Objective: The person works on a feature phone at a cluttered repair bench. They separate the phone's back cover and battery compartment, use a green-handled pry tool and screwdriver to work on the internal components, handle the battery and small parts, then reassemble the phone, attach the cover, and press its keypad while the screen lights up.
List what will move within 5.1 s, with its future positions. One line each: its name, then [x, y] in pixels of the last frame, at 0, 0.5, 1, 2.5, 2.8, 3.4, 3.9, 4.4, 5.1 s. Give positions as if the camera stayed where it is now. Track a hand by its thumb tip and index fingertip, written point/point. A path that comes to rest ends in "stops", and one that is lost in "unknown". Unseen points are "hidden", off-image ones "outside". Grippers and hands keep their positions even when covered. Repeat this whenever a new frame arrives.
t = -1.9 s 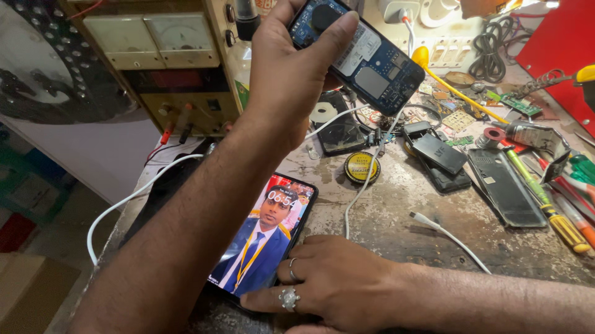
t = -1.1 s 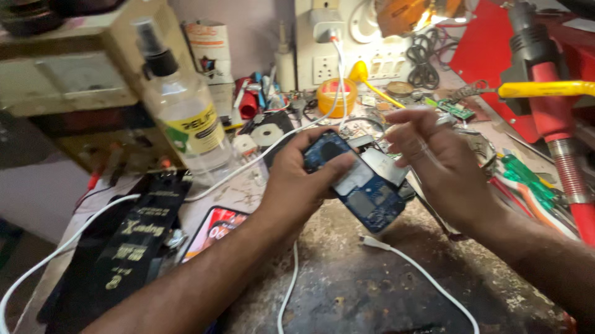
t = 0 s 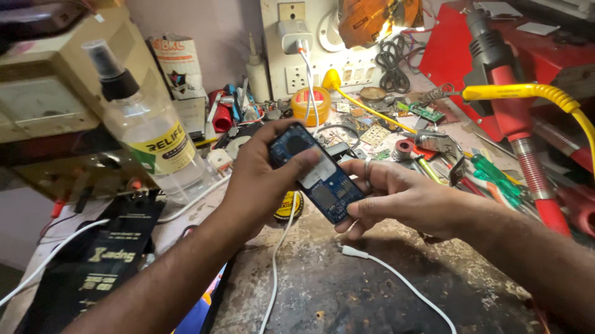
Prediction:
feature phone body with blue circuit board: [317, 173] [312, 172] [310, 164] [325, 158] [326, 159] [334, 168] [330, 165] [337, 163] [328, 169]
left hand: [316, 155]/[303, 127] [308, 154]/[296, 128] [305, 156]/[292, 124] [292, 147]/[305, 147] [302, 152]/[308, 149] [318, 175]/[310, 143] [326, 183]/[308, 150] [338, 195]/[327, 177] [332, 188]/[325, 174]
right hand: [352, 205]/[329, 179] [357, 203]/[330, 173] [361, 183]/[337, 169] [359, 163]/[355, 140] [359, 170]/[352, 144] [355, 168]/[347, 153] [355, 172]/[349, 144] [367, 156]/[361, 125] [382, 136]/[375, 108]

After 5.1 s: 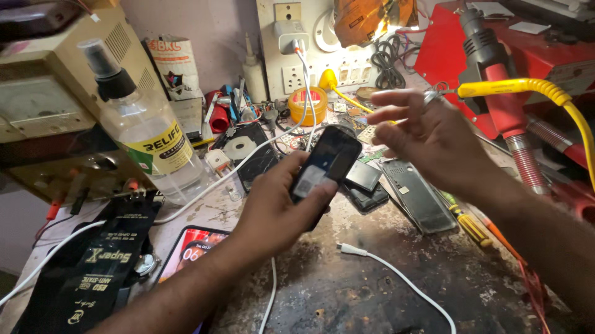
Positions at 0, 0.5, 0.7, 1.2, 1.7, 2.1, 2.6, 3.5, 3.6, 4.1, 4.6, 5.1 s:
feature phone body with blue circuit board: [325, 169] [325, 225] [325, 227] [330, 225] [335, 223] [345, 222] [339, 223] [339, 225] [340, 224] [342, 223] [325, 170] [322, 164]
black phone rear housing frame: [359, 187] [359, 187] [359, 187] [343, 168] [341, 163] [385, 133] [322, 185] [337, 223] [339, 223] [341, 222] [325, 171] [321, 165]
black phone battery: [363, 175] [360, 160] [385, 150] [380, 158] stops
left hand: [330, 187]/[322, 174] [337, 208]/[338, 189] [336, 218]/[332, 195] [353, 263]/[340, 196] [327, 253]/[342, 190] [346, 245]/[349, 184] [312, 176]/[328, 162] [330, 225]/[323, 197] [323, 263]/[321, 209] [329, 270]/[323, 209] [311, 174]/[313, 158] [306, 147]/[307, 144]
right hand: [378, 135]/[372, 107] [359, 177]/[367, 156] [378, 164]/[391, 143] [351, 192]/[363, 173] [350, 182]/[362, 167] [380, 133]/[385, 109] [358, 188]/[354, 126] [378, 244]/[357, 196] [376, 246]/[357, 200] [380, 240]/[357, 197] [360, 182]/[352, 149] [367, 147]/[348, 156]

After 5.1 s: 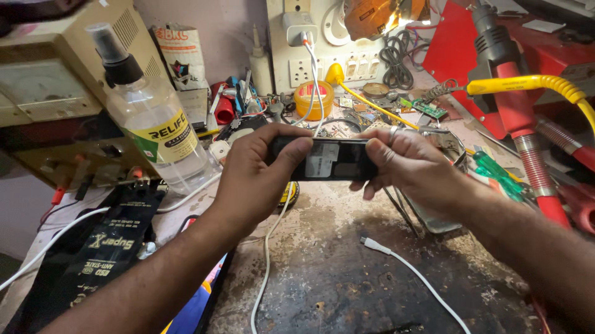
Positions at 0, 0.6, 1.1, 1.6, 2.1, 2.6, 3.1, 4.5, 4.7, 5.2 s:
feature phone body with blue circuit board: [325, 160] [327, 144] [313, 169] [334, 214] [335, 216] [336, 216] [337, 219] [339, 222] [343, 222] [351, 228]
black phone rear housing frame: [325, 160] [327, 144] [313, 169] [334, 214] [335, 216] [336, 216] [337, 219] [339, 222] [343, 222] [351, 228]
green precision screwdriver: hidden hidden hidden hidden [436, 179] [433, 175] [429, 117] [416, 175] [415, 175] [408, 175]
left hand: [310, 142]/[312, 138] [320, 163]/[304, 113] [307, 178]/[292, 142] [345, 194]/[327, 179] [333, 206]/[333, 192] [348, 225]/[334, 196] [350, 248]/[340, 198] [313, 270]/[295, 206] [308, 262]/[296, 211] [314, 251]/[322, 195]
right hand: [372, 144]/[352, 152] [366, 162]/[361, 127] [349, 189]/[340, 162] [355, 165]/[339, 170] [423, 144]/[426, 139] [431, 171]/[423, 151] [428, 136]/[421, 111] [404, 201]/[419, 192] [405, 200]/[416, 191] [390, 197]/[392, 193]

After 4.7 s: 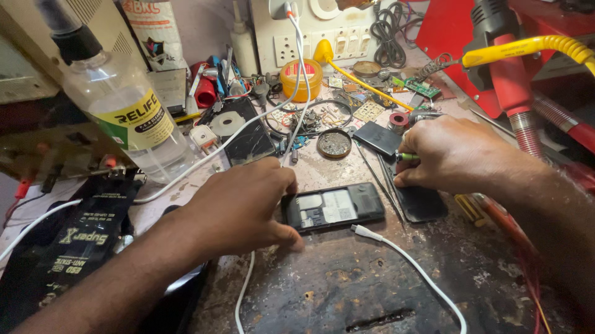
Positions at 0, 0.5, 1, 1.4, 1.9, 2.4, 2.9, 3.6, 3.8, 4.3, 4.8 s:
green precision screwdriver: [407, 158] [400, 158] hidden hidden hidden hidden [366, 206] [364, 231] [362, 218] [369, 213] [376, 209]
left hand: [299, 249]/[286, 197] [305, 238]/[312, 181] [305, 237]/[317, 181] [306, 236]/[320, 181] [308, 237]/[320, 181] [308, 236]/[321, 179] [307, 236]/[316, 183] [308, 236]/[318, 184] [308, 236]/[318, 183] [310, 236]/[322, 183] [313, 233]/[321, 182]
right hand: [396, 184]/[408, 174] [382, 181]/[383, 176] [349, 219]/[326, 213] [356, 218]/[328, 217] [364, 209]/[326, 212] [361, 218]/[323, 215] [380, 207]/[325, 210] [364, 215]/[321, 217] [371, 219]/[328, 215] [365, 214]/[317, 215] [391, 208]/[328, 213]

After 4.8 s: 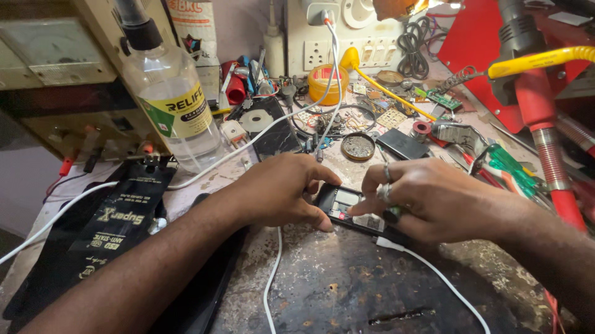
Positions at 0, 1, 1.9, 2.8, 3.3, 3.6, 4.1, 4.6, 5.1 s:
feature phone body with blue circuit board: [359, 212] [358, 216] [360, 212] [362, 212] [363, 213] [360, 214] [356, 218] [350, 222] [339, 228]
black phone rear housing frame: [359, 212] [358, 216] [360, 212] [362, 212] [363, 213] [360, 214] [356, 218] [350, 222] [339, 228]
green precision screwdriver: [391, 213] [433, 140] [443, 166] [430, 170] [427, 174] [422, 182] [442, 135] [433, 145] [431, 142]
small SIM card: [342, 215] [329, 223] hidden hidden hidden hidden hidden hidden [309, 239]
left hand: [327, 233]/[337, 184] [331, 252]/[322, 197] [349, 244]/[333, 194] [363, 241]/[346, 198] [362, 242]/[346, 199] [361, 239]/[346, 202] [353, 258]/[343, 198] [343, 257]/[340, 200] [382, 197]/[376, 194]
right hand: [406, 213]/[344, 214] [415, 160]/[420, 155] [424, 183]/[422, 168] [411, 183]/[402, 181] [409, 188]/[400, 184] [406, 194]/[396, 182] [437, 152]/[429, 141] [428, 152]/[461, 103] [425, 146]/[458, 102]

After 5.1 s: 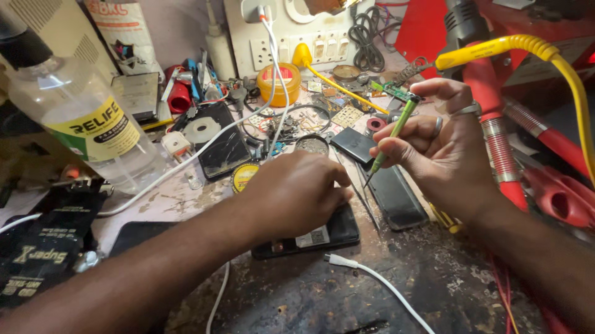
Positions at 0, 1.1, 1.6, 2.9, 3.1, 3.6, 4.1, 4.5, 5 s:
green precision screwdriver: [391, 137] [383, 152] [379, 155] [419, 126] [413, 132] [412, 135] [413, 136] [417, 137] [418, 137]
left hand: [347, 198]/[342, 194] [343, 241]/[336, 201] [350, 239]/[341, 203] [347, 163]/[346, 187] [346, 164]/[348, 188] [348, 166]/[351, 188] [352, 170]/[353, 190] stops
right hand: [386, 142]/[414, 94] [376, 164]/[405, 112] [374, 169]/[402, 113] [407, 137]/[472, 87] [402, 141]/[457, 89] [399, 144]/[461, 94] [401, 146]/[460, 90] [406, 144]/[469, 92] [404, 149]/[440, 100]

